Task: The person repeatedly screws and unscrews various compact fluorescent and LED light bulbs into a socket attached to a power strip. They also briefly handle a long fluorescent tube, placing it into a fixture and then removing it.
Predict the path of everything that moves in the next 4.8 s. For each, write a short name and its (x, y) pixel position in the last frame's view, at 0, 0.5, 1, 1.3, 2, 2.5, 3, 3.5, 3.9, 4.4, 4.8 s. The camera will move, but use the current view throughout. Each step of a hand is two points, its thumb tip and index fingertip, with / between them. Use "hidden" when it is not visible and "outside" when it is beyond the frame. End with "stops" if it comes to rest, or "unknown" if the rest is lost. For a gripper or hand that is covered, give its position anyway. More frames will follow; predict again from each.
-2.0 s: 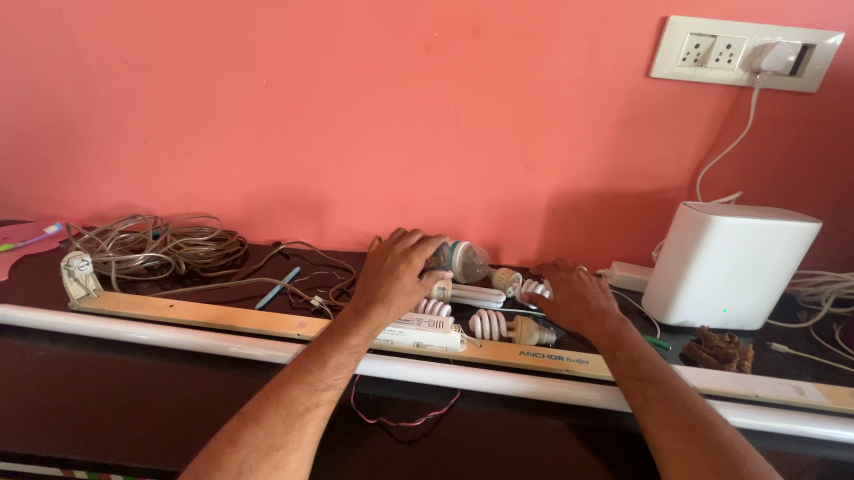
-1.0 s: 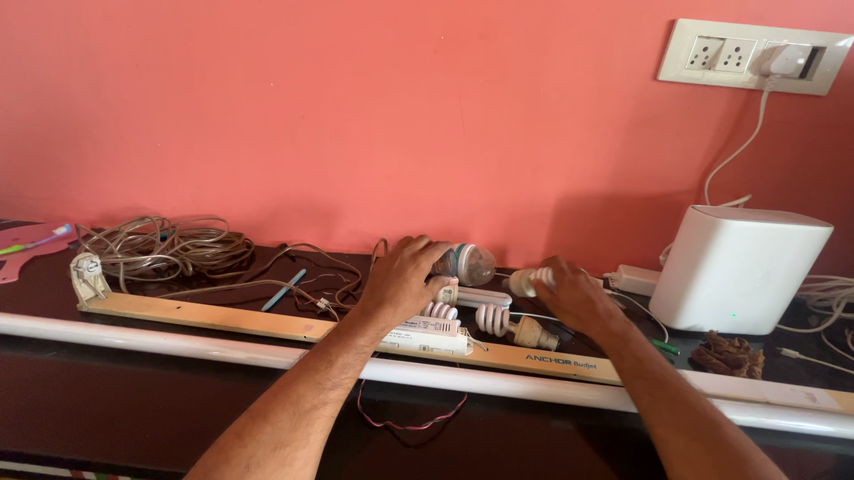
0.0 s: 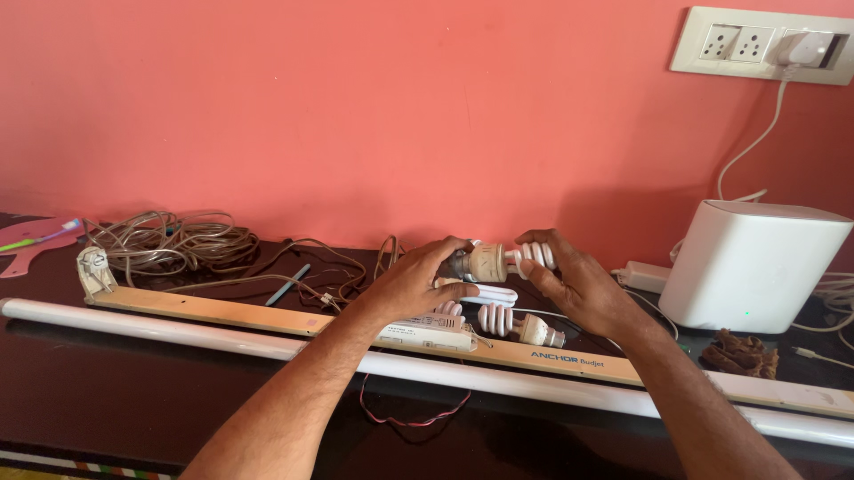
white spiral CFL bulb with cream base: (511, 260) (511, 271) (514, 266) (515, 263) (517, 257) (519, 247) (549, 238) (553, 242) (538, 260) (538, 267) (540, 267)
left hand: (478, 293)/(473, 243) (486, 307)/(480, 255) (493, 299)/(481, 248) (484, 285)/(473, 238) (497, 294)/(487, 245) (499, 284)/(484, 242) (479, 278)/(474, 248) (480, 280)/(474, 251) (479, 282)/(479, 250) (485, 290)/(487, 257) (486, 289)/(485, 258)
right hand: (523, 260)/(525, 244) (506, 295)/(518, 258) (522, 260)/(518, 251) (517, 265)/(521, 253) (510, 270)/(538, 214) (502, 268)/(504, 255) (529, 250)/(531, 236) (524, 266)/(549, 229) (508, 288)/(527, 245) (499, 291)/(527, 256) (500, 289)/(522, 244)

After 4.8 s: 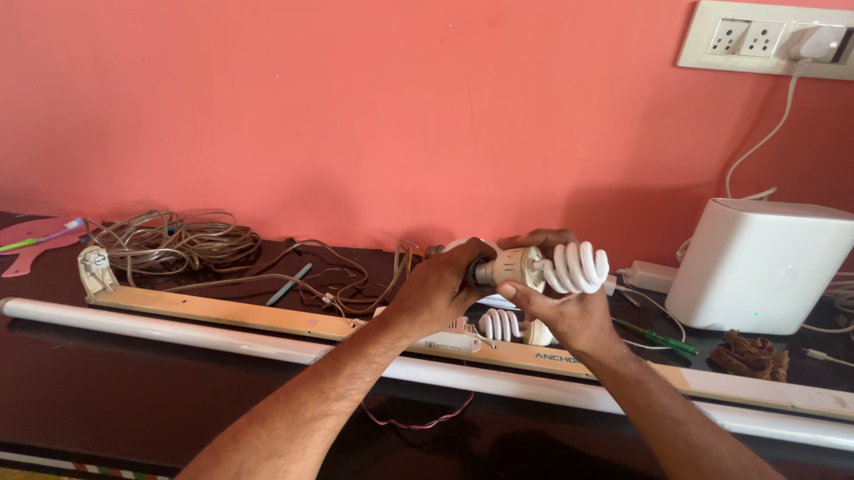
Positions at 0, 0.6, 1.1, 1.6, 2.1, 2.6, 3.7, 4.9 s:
white spiral CFL bulb with cream base: (546, 268) (540, 265) (535, 271) (529, 274) (529, 261) (535, 254) (549, 239) (554, 242)
dark bulb socket with orange cap and brown wire: (478, 273) (472, 270) (466, 276) (470, 279) (472, 270) (474, 270) (495, 277) (496, 277)
left hand: (491, 290)/(490, 259) (493, 294)/(489, 262) (488, 292)/(479, 261) (480, 287)/(471, 273) (470, 282)/(468, 259) (487, 287)/(475, 254) (506, 308)/(491, 271) (512, 301)/(485, 284)
right hand: (505, 290)/(528, 244) (509, 294)/(518, 247) (503, 301)/(522, 255) (502, 299)/(525, 277) (500, 273)/(532, 254) (514, 267)/(525, 249) (521, 250)/(529, 246) (528, 241)/(534, 253)

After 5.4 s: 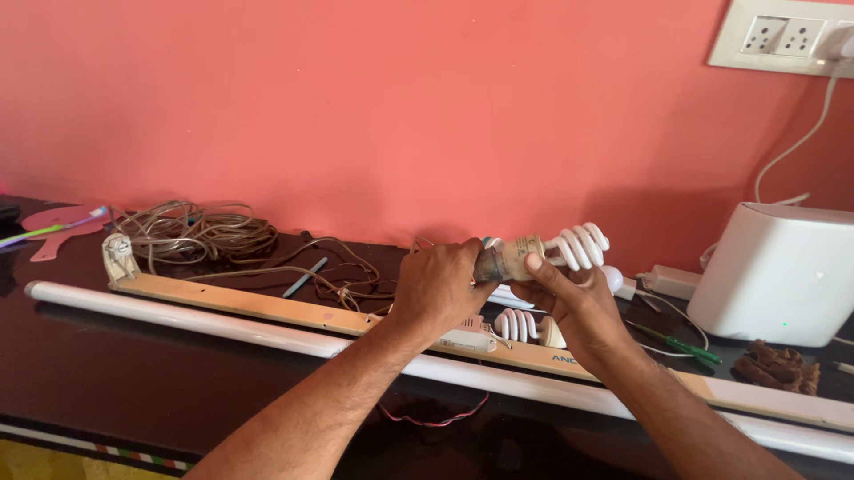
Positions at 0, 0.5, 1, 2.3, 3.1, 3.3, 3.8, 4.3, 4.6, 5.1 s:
white spiral CFL bulb with cream base: (552, 253) (555, 257) (550, 264) (558, 254) (590, 269) (562, 290) (549, 302) (519, 336) (520, 333) (539, 288)
dark bulb socket with orange cap and brown wire: (488, 264) (491, 268) (493, 279) (492, 275) (470, 260) (471, 259) (474, 266) (462, 271) (463, 275) (475, 271)
left hand: (495, 284)/(474, 263) (494, 292)/(481, 262) (485, 293)/(470, 286) (516, 298)/(495, 272) (482, 270)/(472, 241) (479, 268)/(475, 240) (484, 272)/(480, 247) (479, 276)/(469, 255) (477, 277)/(468, 258) (480, 290)/(473, 265)
right hand: (536, 257)/(530, 256) (537, 258)/(533, 259) (532, 261)/(524, 267) (532, 266)/(577, 226) (539, 283)/(578, 256) (510, 317)/(543, 257) (500, 326)/(529, 264) (505, 332)/(510, 294) (492, 331)/(511, 288) (496, 314)/(526, 261)

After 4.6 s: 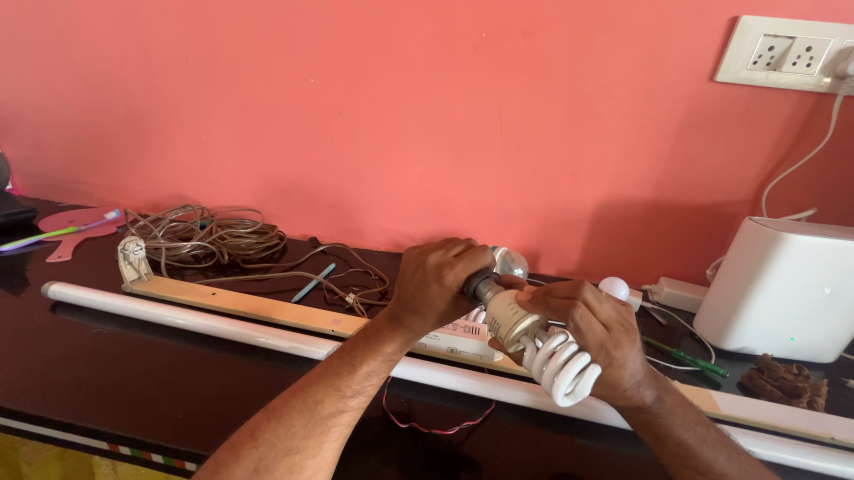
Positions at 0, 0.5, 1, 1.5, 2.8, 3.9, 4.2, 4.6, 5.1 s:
white spiral CFL bulb with cream base: (536, 343) (555, 299) (554, 284) (550, 282) (552, 271) (557, 265) (554, 261) (514, 228) (408, 194)
dark bulb socket with orange cap and brown wire: (479, 284) (490, 280) (492, 285) (491, 287) (491, 286) (500, 276) (496, 271) (463, 245) (376, 218)
left hand: (492, 286)/(485, 267) (494, 299)/(489, 274) (500, 306)/(482, 295) (501, 306)/(481, 298) (516, 311)/(503, 275) (525, 299)/(510, 262) (517, 294)/(503, 255) (480, 259)/(469, 236) (392, 226)/(370, 214)
right hand: (508, 340)/(528, 298) (512, 324)/(541, 271) (511, 315)/(543, 298) (509, 311)/(556, 303) (530, 297)/(536, 262) (536, 287)/(553, 243) (539, 287)/(561, 233) (542, 277)/(565, 230) (530, 282)/(541, 246)

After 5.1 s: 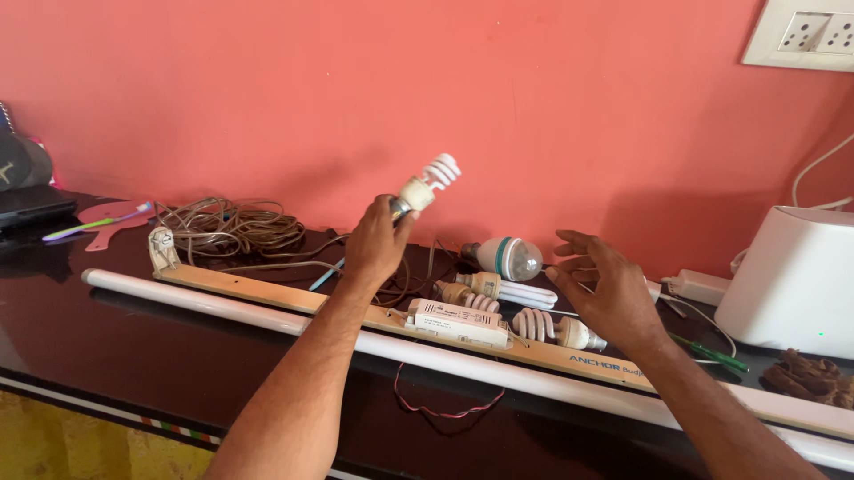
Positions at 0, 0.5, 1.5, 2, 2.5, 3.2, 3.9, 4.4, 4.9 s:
white spiral CFL bulb with cream base: (428, 184) (439, 198) (485, 236) (476, 236) (456, 241) (415, 218) (420, 260) stops
dark bulb socket with orange cap and brown wire: (396, 208) (406, 217) (447, 239) (440, 242) (422, 243) (379, 233) (383, 260) (389, 257) (390, 257)
left hand: (413, 216)/(391, 204) (423, 224)/(404, 222) (460, 247)/(452, 234) (453, 246)/(442, 246) (440, 249)/(426, 235) (388, 228)/(384, 238) (397, 263)/(383, 271) (400, 272)/(385, 256) (402, 280)/(394, 247)
right hand: (552, 272)/(564, 236) (569, 270)/(574, 244) (596, 276)/(604, 254) (593, 278)/(602, 258) (589, 280)/(598, 260) (587, 286)/(596, 265) (582, 291)/(589, 272) stops

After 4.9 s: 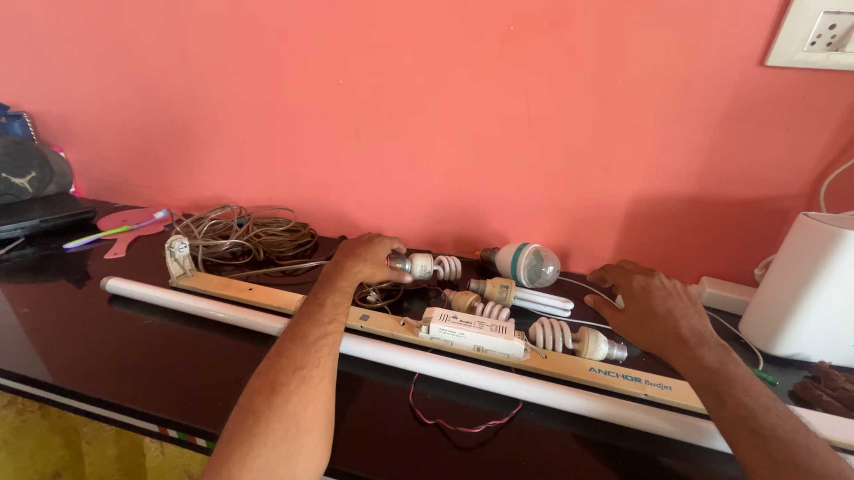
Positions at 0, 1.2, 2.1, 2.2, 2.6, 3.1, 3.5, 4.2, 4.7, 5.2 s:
white spiral CFL bulb with cream base: (434, 267) hidden (444, 266) (444, 266) (444, 266) (444, 266) (444, 266) (444, 266) (444, 266) (464, 276)
white LED bulb with teal band and clear dome: (523, 264) (523, 264) (523, 264) (523, 264) (523, 264) (523, 264) (521, 252) (579, 229) (611, 242) (614, 253)
left hand: (410, 285)/(401, 252) (489, 257)/(502, 235) (525, 254)/(522, 225) (530, 260)/(531, 229) (509, 240)/(508, 206) (493, 258)/(482, 211) (494, 257)/(477, 216) (471, 247)/(469, 203) (436, 261)/(443, 236) (442, 296)/(456, 258)
right hand: (590, 301)/(597, 281) (594, 287)/(602, 266) (600, 284)/(613, 262) (596, 283)/(610, 258) (593, 293)/(608, 262) (532, 269)/(560, 232) (531, 279)/(561, 240) (583, 264)/(626, 222) (584, 273)/(627, 232) (587, 284)/(628, 243)

